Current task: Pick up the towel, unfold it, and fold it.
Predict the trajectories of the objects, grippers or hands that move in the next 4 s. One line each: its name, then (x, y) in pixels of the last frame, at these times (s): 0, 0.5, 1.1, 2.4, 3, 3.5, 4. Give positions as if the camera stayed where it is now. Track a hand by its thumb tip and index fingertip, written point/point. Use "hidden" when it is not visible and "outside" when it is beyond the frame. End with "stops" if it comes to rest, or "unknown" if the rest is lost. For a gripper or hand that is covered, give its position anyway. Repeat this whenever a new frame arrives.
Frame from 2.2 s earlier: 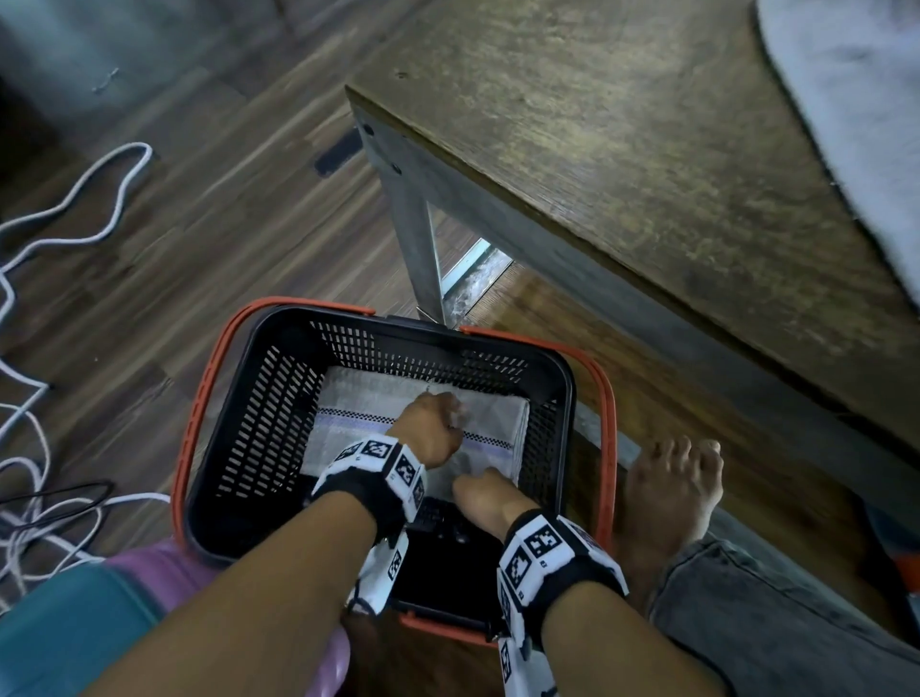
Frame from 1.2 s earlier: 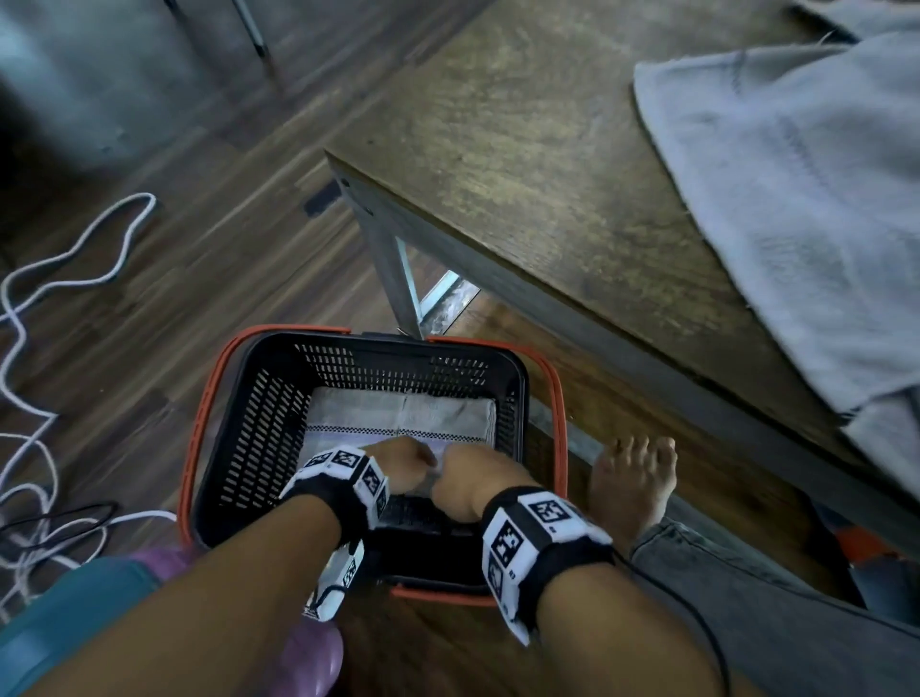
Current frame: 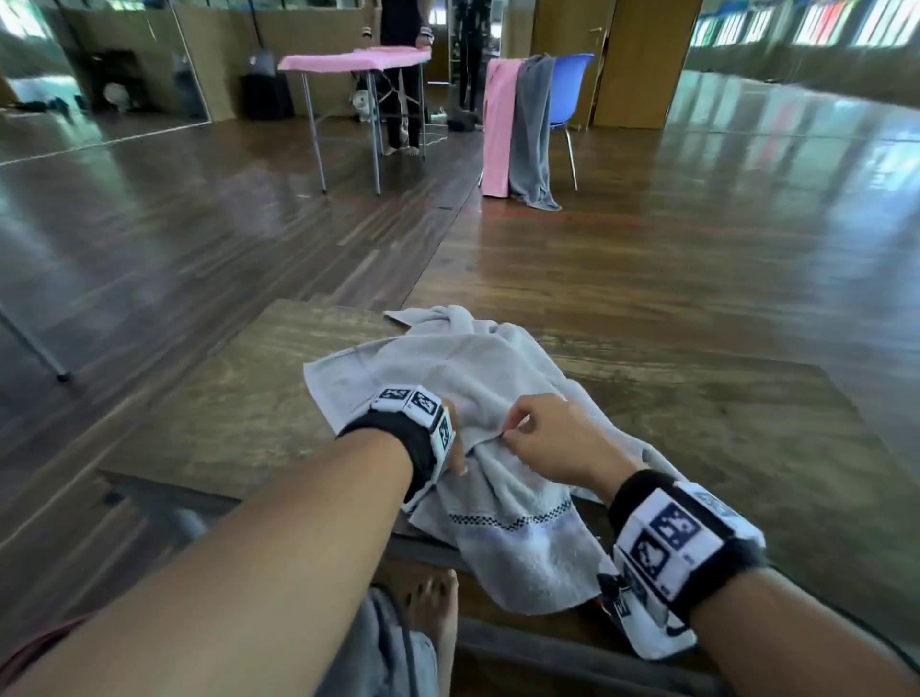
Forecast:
grey hand towel with checkered stripe: (503, 395) (505, 409) (691, 372) (505, 480) (628, 352) (796, 490) (771, 492)
left hand: (458, 478)/(430, 463) (526, 330)/(496, 354) (735, 205)/(751, 222) (460, 436)/(437, 438) (660, 203)/(663, 244) (658, 414)/(651, 419) (695, 475)/(670, 473)
right hand: (510, 431)/(505, 437) (500, 365)/(490, 364) (745, 282)/(811, 164) (518, 445)/(549, 465) (643, 319)/(622, 301) outside (811, 517)/(842, 556)

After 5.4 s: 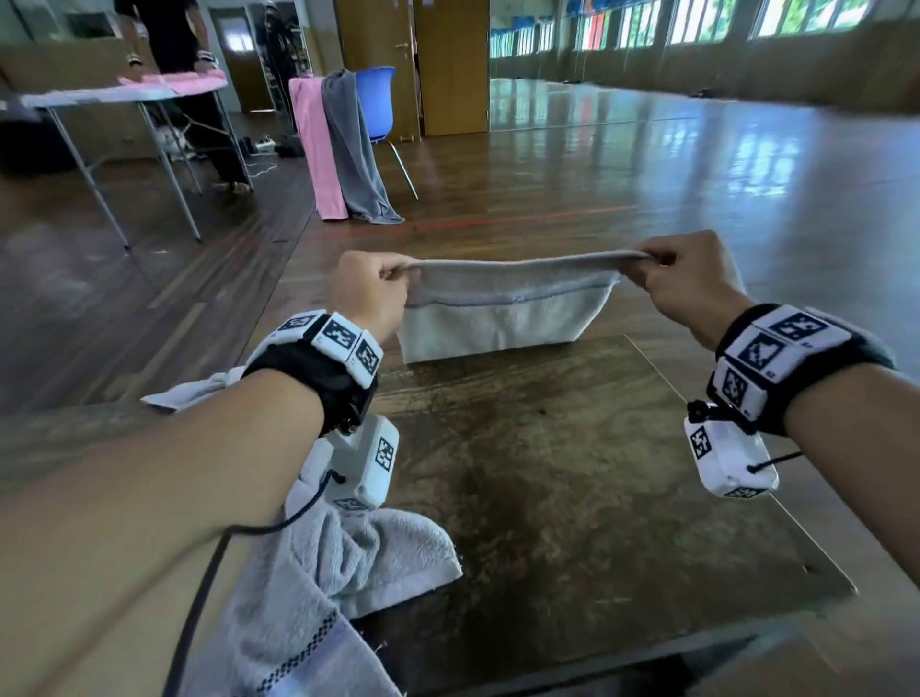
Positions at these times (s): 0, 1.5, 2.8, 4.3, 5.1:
grey hand towel with checkered stripe: (506, 305) (558, 651) (539, 518) (541, 511) (551, 555)
left hand: (412, 270)/(424, 267) outside (532, 467)/(493, 416) (531, 472)/(492, 418) (460, 588)/(433, 529)
right hand: (631, 266)/(616, 271) outside (565, 397)/(569, 380) (665, 512)/(663, 506) (785, 644)/(776, 644)

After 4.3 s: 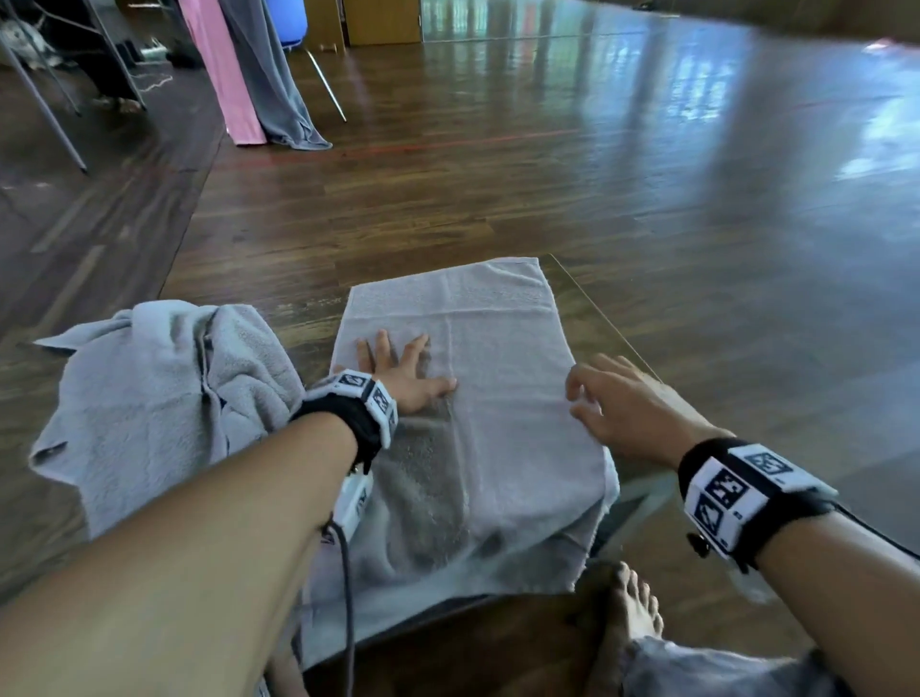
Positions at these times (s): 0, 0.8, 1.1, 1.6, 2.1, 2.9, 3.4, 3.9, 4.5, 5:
grey hand towel with checkered stripe: (467, 417) (471, 448) (473, 458) (472, 442) (475, 471) (471, 402) (469, 394) (535, 390) (512, 502) (490, 432)
left hand: (458, 383)/(421, 338) (390, 486)/(364, 439) (371, 489)/(345, 509) (346, 568)/(322, 572) (364, 520)/(336, 542) (422, 562)/(429, 493) (362, 429)/(359, 423) (335, 308)/(290, 369) (383, 471)/(369, 471) (400, 298)/(389, 309)
right hand: (574, 405)/(572, 401) (659, 495)/(653, 496) (626, 541)/(649, 553) (586, 555)/(594, 548) (564, 559)/(584, 570) (638, 453)/(608, 406) (628, 424)/(617, 430) (786, 298)/(742, 300) (681, 394)/(667, 418) (608, 306)/(607, 318)

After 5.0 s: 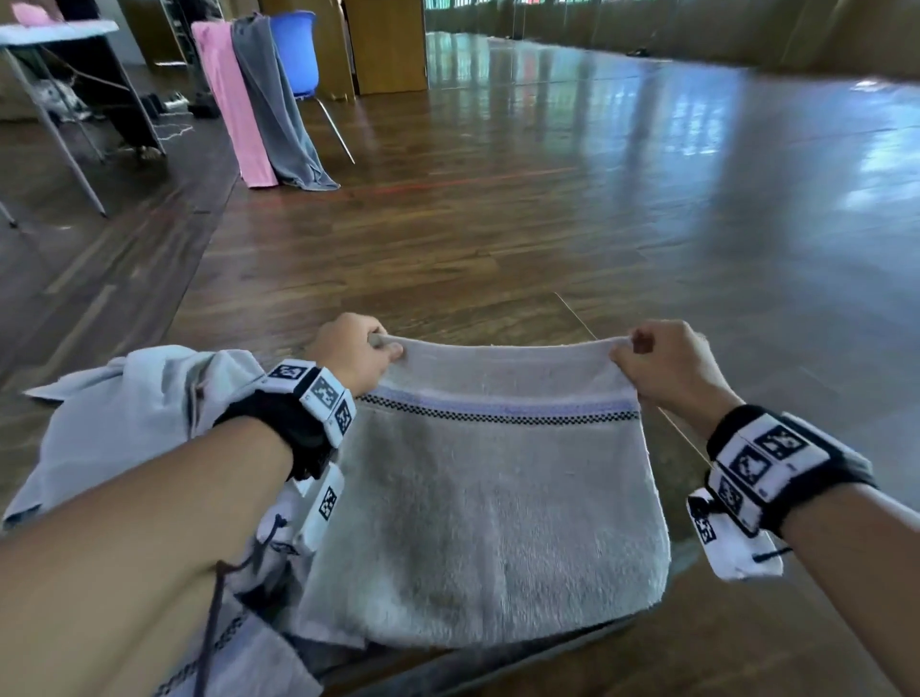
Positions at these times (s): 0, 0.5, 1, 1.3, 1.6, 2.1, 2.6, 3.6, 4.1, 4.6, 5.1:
grey hand towel with checkered stripe: (496, 489) (500, 498) (512, 526) (530, 527) (519, 516) (518, 522) (513, 514) stops
left hand: (399, 344)/(388, 356) (398, 383)/(395, 385) (517, 388)/(519, 349) (572, 382)/(558, 378) (550, 363)/(550, 363) (565, 370)/(555, 369) (540, 360)/(536, 356) (539, 369)/(535, 364) (540, 371)/(538, 369) (547, 371)/(533, 372) (539, 395)/(537, 391)
right hand: (619, 351)/(618, 364) (583, 369)/(600, 388) (550, 381)/(560, 388) (549, 395)/(554, 382) (557, 373)/(549, 364) (572, 369)/(570, 333) (556, 361)/(547, 353) (552, 364)/(543, 364) (536, 379)/(542, 369) (534, 374)/(544, 368) (557, 359)/(557, 360)

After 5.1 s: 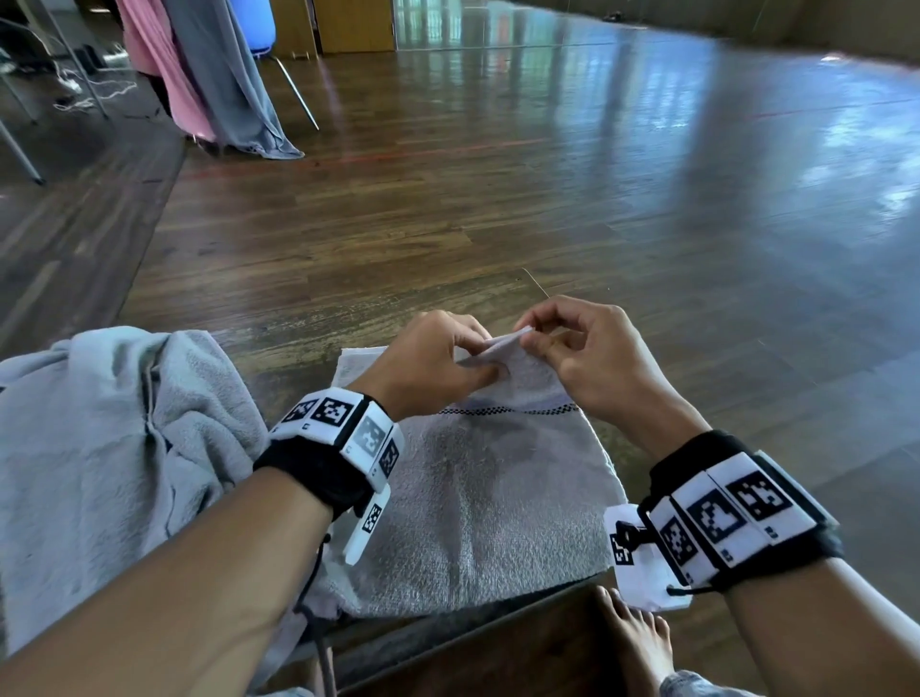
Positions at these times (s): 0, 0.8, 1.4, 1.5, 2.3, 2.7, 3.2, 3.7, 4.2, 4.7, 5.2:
grey hand towel with checkered stripe: (477, 486) (479, 471) (474, 469) (474, 471) (473, 499) (474, 496) (475, 486) (475, 481) (471, 502) (487, 256) (466, 370)
left hand: (505, 373)/(503, 369) (348, 361)/(355, 363) (337, 335)/(343, 343) (341, 341)/(347, 350) (370, 474)/(363, 440) (368, 471)/(368, 452) (358, 404)/(356, 391) (347, 391)/(342, 374) (350, 454)/(359, 452) (328, 272)/(335, 258) (321, 435)/(322, 421)
right hand: (521, 337)/(522, 338) (626, 336)/(623, 341) (622, 342)/(620, 347) (626, 345)/(622, 348) (616, 390)/(618, 392) (620, 388)/(617, 391) (628, 378)/(621, 384) (621, 357)/(615, 365) (597, 439)/(591, 447) (640, 293)/(635, 288) (616, 397)/(609, 394)

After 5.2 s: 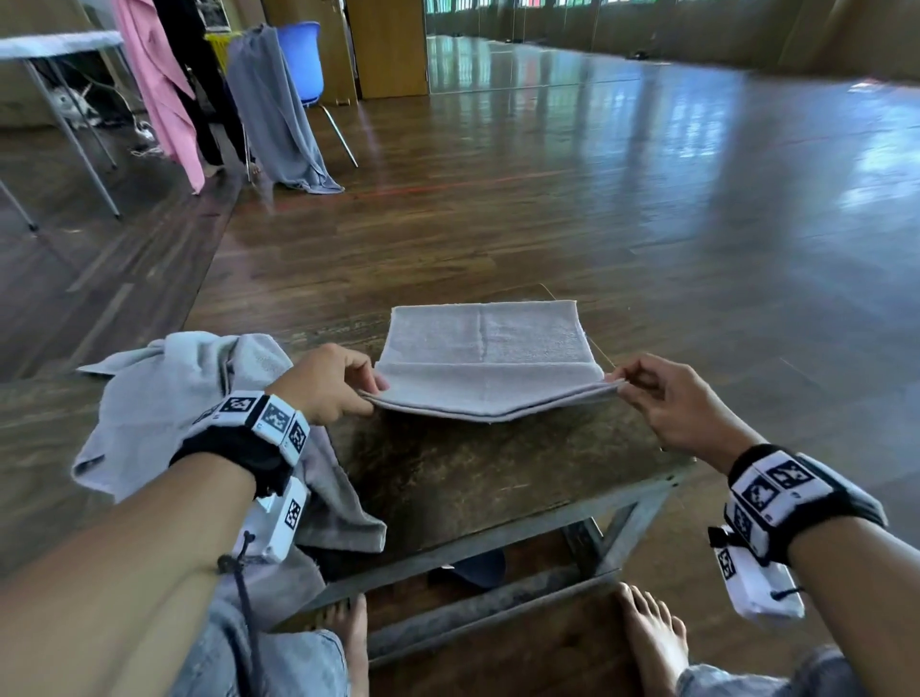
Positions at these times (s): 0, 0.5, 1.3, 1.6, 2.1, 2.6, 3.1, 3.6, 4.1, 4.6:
grey hand towel with checkered stripe: (486, 362) (489, 388) (496, 394) (496, 392) (475, 350) (475, 359) (471, 360) (487, 407) stops
left hand: (365, 414)/(367, 401) (380, 417)/(377, 420) (404, 358)/(397, 360) (401, 360)/(405, 357) (372, 391)/(381, 365) (385, 383)/(357, 395) (385, 368)/(379, 363) (474, 386)/(458, 383) (494, 434)/(475, 370) (466, 458)/(446, 370)
right hand: (616, 388)/(609, 384) (616, 384)/(611, 391) (586, 351)/(588, 357) (591, 344)/(589, 347) (592, 379)/(584, 367) (585, 372)/(596, 388) (581, 364)/(588, 364) (525, 382)/(535, 388) (496, 431)/(498, 370) (515, 420)/(542, 355)

